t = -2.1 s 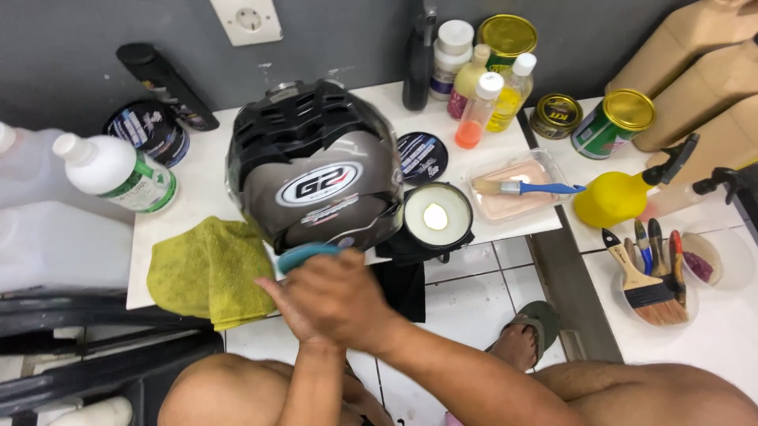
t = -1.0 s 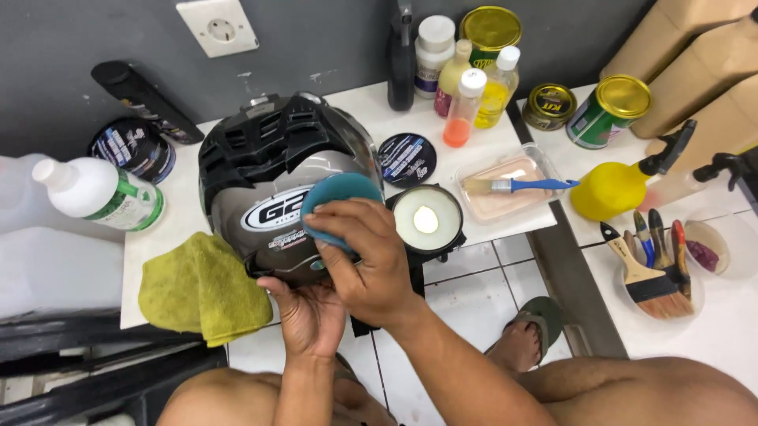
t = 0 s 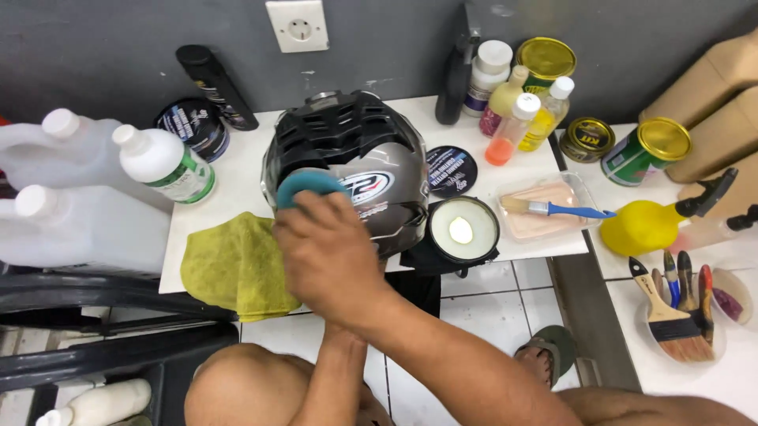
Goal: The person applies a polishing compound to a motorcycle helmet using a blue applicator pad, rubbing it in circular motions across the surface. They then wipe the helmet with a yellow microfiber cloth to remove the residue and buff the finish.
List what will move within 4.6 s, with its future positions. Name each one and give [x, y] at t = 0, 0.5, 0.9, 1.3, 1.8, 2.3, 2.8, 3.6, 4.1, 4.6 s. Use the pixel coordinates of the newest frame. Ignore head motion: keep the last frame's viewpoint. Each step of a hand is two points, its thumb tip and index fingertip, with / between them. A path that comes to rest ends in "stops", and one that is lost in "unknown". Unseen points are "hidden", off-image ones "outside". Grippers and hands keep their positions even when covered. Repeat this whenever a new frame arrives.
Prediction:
grey and black motorcycle helmet: [346, 175] [342, 178] [344, 185] [318, 183] [317, 188] [324, 186] [321, 187] [341, 180] stops
round blue applicator pad: [311, 194] [286, 209] [440, 202] [393, 224] [377, 193] [387, 198] [450, 217] [445, 227] [456, 231] [456, 231]
yellow microfiber cloth: [237, 265] [237, 265] [237, 265] [237, 265] [237, 265] [237, 265] [237, 265] [237, 265] [249, 286] [331, 400]
left hand: [314, 265]/[348, 231] [296, 258]/[321, 234] [311, 264]/[340, 241] [308, 267]/[331, 225] [296, 270]/[314, 221] [295, 267]/[318, 217] [287, 261]/[311, 227] [349, 305]/[337, 297] [257, 261]/[249, 244] [325, 332]/[312, 312]
right hand: [292, 238]/[276, 228] [265, 264]/[281, 270] [414, 224]/[418, 198] [384, 241]/[391, 219] [380, 199]/[379, 180] [376, 220]/[381, 191] [450, 228]/[443, 208] [409, 242]/[407, 262] [371, 275]/[375, 293] [346, 387]/[338, 275]

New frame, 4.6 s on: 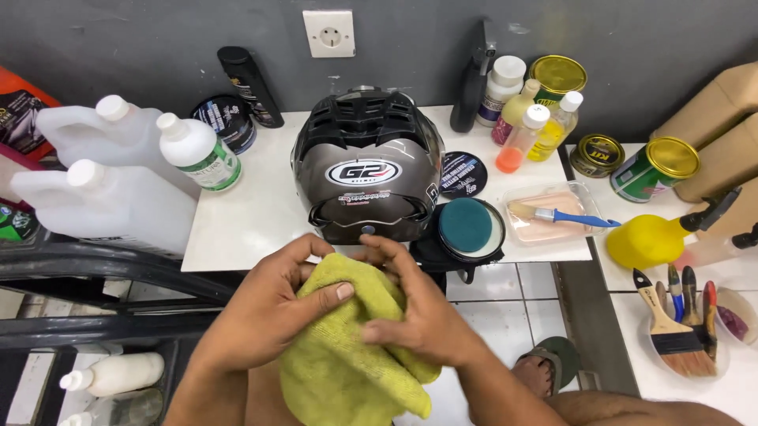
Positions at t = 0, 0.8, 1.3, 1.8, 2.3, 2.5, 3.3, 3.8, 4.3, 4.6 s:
grey and black motorcycle helmet: [367, 166] [367, 166] [367, 166] [367, 166] [367, 166] [367, 166] [347, 181] [349, 187] [343, 185] [343, 176]
yellow microfiber cloth: [349, 349] [367, 294] [402, 286] [398, 294] [394, 342] [404, 304] [421, 165] [418, 178] [400, 164] [377, 210]
left hand: [347, 289]/[336, 273] [320, 269]/[313, 252] [346, 311]/[339, 271] [342, 325]/[344, 307] [369, 269]/[354, 261] [332, 207]/[319, 181] [329, 159]/[315, 122] [322, 157]/[318, 122] [309, 151]/[318, 124] [306, 151]/[320, 123]
right hand: [365, 331]/[360, 244] [433, 295]/[403, 265] [438, 289]/[466, 251] [451, 308]/[440, 295] [476, 270]/[436, 295] [490, 265]/[453, 254] [427, 150]/[433, 118] [412, 141]/[401, 124] [371, 190]/[361, 170] [339, 274]/[314, 252]

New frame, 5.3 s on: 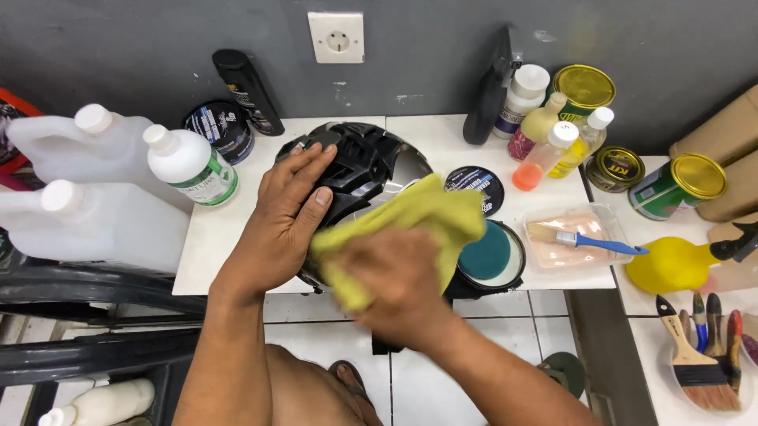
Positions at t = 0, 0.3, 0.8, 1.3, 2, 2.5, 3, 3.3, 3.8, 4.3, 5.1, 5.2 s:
grey and black motorcycle helmet: [353, 199] [361, 202] [361, 203] [368, 200] [368, 212] [370, 206] [361, 207] [369, 211] [362, 200] [371, 209] [366, 208] [355, 206]
yellow microfiber cloth: [405, 231] [398, 255] [416, 243] [394, 257] [415, 270] [425, 234] [429, 214] [439, 208] [399, 248] [416, 268] [372, 293] [427, 252]
left hand: [323, 192]/[332, 151] [325, 193]/[333, 152] [327, 195]/[334, 152] [327, 195]/[335, 155] [319, 189]/[331, 152] [320, 189]/[330, 152] [318, 189]/[326, 155] [317, 185]/[325, 151] [308, 186]/[317, 153] [367, 190]/[324, 154] [359, 190]/[319, 154] [359, 189]/[318, 154]
right hand: [346, 276]/[335, 253] [355, 324]/[348, 304] [379, 312]/[371, 281] [355, 330]/[335, 285] [383, 322]/[375, 286] [422, 238]/[431, 193] [401, 195]/[408, 151] [416, 119]/[410, 143] [349, 276]/[370, 227] [401, 281]/[427, 238] [342, 319]/[365, 277] [408, 247]/[432, 207]

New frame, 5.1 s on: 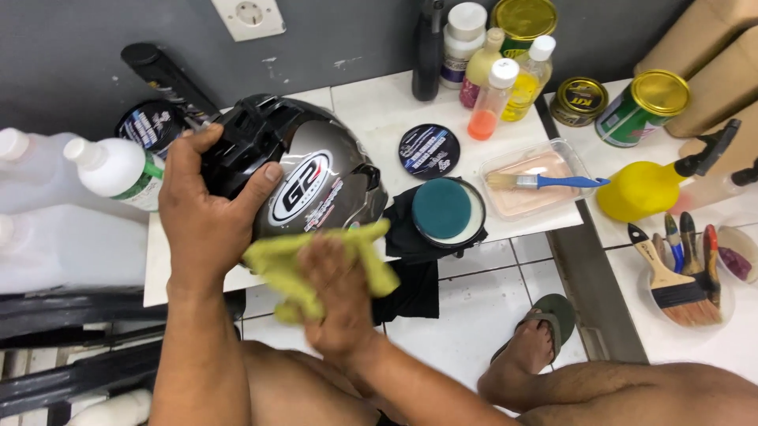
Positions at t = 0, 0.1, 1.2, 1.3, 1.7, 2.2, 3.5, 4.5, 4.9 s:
grey and black motorcycle helmet: [290, 183] [277, 183] [291, 185] [288, 185] [291, 180] [292, 181] [267, 178] stops
yellow microfiber cloth: [320, 269] [360, 218] [360, 245] [361, 240] [374, 224] [352, 256] [320, 268] [337, 260] [351, 209]
left hand: [272, 166]/[220, 135] [271, 165]/[218, 135] [264, 165]/[217, 130] [265, 167]/[220, 131] [265, 165]/[221, 129] [266, 164]/[219, 130] [229, 166]/[199, 115] [234, 166]/[202, 116] [236, 163]/[205, 113]
right hand: [295, 299]/[307, 254] [338, 216]/[356, 171] [346, 246]/[349, 207] [350, 242]/[353, 208] [362, 215]/[363, 194] [326, 248]/[326, 229] [318, 287]/[305, 248] [343, 256]/[339, 225] [357, 147]/[356, 138]

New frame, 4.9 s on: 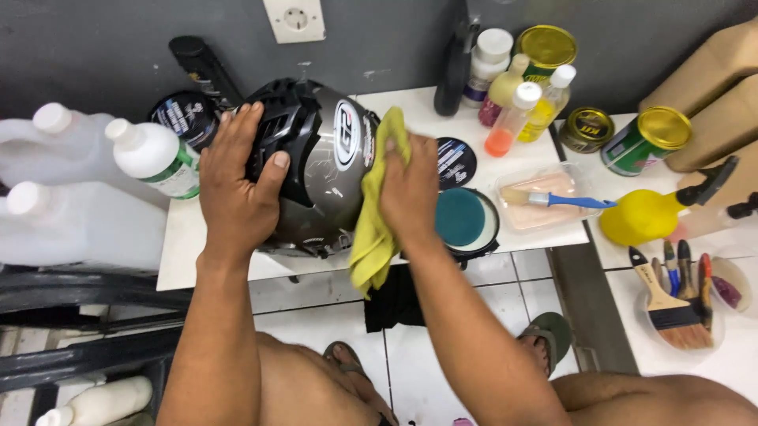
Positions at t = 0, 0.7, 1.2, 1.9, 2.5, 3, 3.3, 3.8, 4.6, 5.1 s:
grey and black motorcycle helmet: [314, 167] [303, 180] [313, 193] [308, 157] [324, 144] [329, 135] [332, 132] stops
yellow microfiber cloth: [379, 207] [410, 197] [401, 263] [422, 271] [395, 267] [422, 226] [399, 197] [390, 209] [401, 197] [415, 192]
left hand: [285, 152]/[260, 104] [185, 152]/[206, 169] [211, 149]/[225, 157] [274, 138]/[187, 99] [285, 125]/[237, 98] [317, 177]/[248, 97] [331, 185]/[254, 115] [332, 193]/[254, 119] [320, 166]/[259, 127] [336, 127]/[297, 38]
right hand: [392, 149]/[390, 141] [407, 149]/[427, 118] [398, 208]/[414, 189] [434, 239]/[452, 218] [401, 230]/[403, 206] [406, 199]/[406, 171] [383, 183]/[374, 151] [356, 229]/[350, 217] [355, 210]/[355, 196] [384, 181]/[378, 165]

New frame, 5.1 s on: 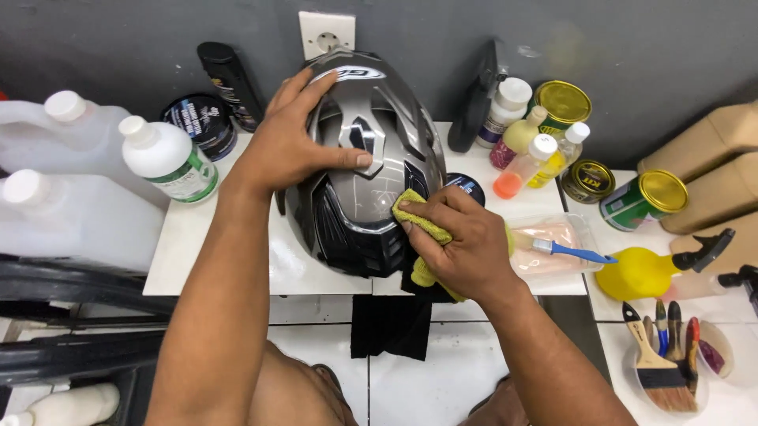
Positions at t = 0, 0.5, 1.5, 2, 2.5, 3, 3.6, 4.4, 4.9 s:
yellow microfiber cloth: [436, 239] [415, 266] [425, 264] [417, 234] [393, 246] [400, 251] [409, 276] [392, 298] [414, 291]
left hand: [366, 165]/[336, 72] [370, 180]/[320, 89] [370, 182]/[318, 93] [340, 139]/[316, 95] [341, 143]/[317, 97] [343, 143]/[318, 97] [374, 189]/[321, 97] stops
right hand: [405, 224]/[401, 207] [375, 254]/[373, 233] [385, 251]/[382, 240] [322, 233]/[323, 216] [317, 231]/[314, 209] [325, 235]/[323, 209] [412, 244]/[421, 228] [365, 286]/[368, 275] [397, 277]/[401, 261]

